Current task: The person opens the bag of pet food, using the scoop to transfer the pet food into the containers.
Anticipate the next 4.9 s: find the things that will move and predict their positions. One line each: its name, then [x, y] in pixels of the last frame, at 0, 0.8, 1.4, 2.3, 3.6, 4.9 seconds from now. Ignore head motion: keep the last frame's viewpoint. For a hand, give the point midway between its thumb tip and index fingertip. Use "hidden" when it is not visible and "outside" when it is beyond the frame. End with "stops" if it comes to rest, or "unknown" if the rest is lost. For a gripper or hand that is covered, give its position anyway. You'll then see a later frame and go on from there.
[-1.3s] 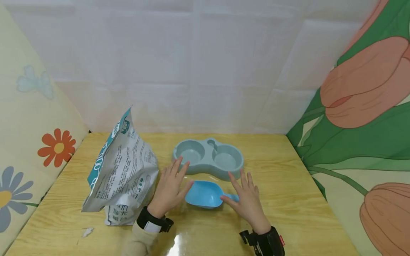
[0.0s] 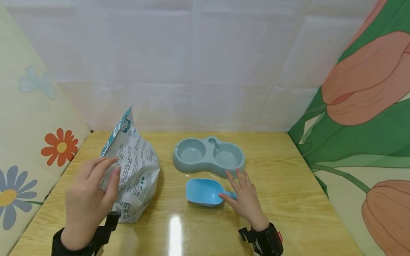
left hand: [125, 164] [112, 169] [111, 169] [109, 168] [113, 184] [105, 184]
right hand: [232, 184] [225, 182] [184, 177] [120, 186] [117, 190] [126, 189]

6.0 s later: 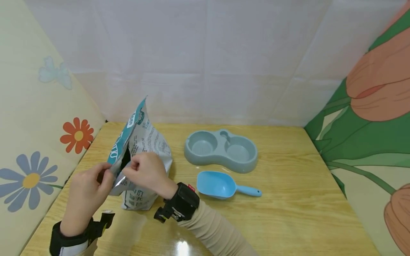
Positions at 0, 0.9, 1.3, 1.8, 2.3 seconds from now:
left hand: [118, 170] [128, 164] [123, 157] [118, 155] [131, 145]
right hand: [141, 172] [142, 158] [143, 157] [147, 158] [142, 147]

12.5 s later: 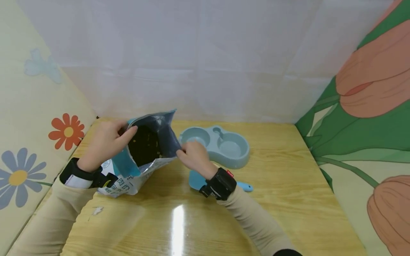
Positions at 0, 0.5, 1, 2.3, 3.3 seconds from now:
teal and white pet food bag: [138, 156] [142, 157] [142, 160] [146, 158] [146, 158]
left hand: [138, 134] [146, 138] [147, 142] [150, 146] [150, 146]
right hand: [192, 154] [197, 160] [196, 169] [220, 172] [242, 186]

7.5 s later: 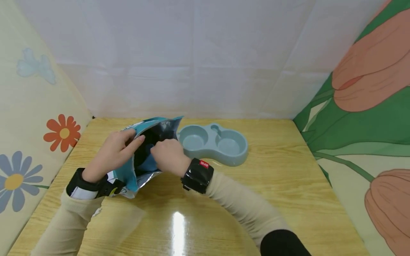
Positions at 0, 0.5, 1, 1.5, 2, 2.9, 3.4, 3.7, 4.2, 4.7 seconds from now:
blue plastic scoop: [149, 162] [146, 158] [143, 156] [142, 153] [142, 151] [153, 150] [154, 149] [155, 148] [157, 147] [158, 151]
right hand: [168, 159] [164, 157] [162, 156] [160, 153] [161, 152] [180, 157] [182, 154] [182, 154] [188, 156] [192, 162]

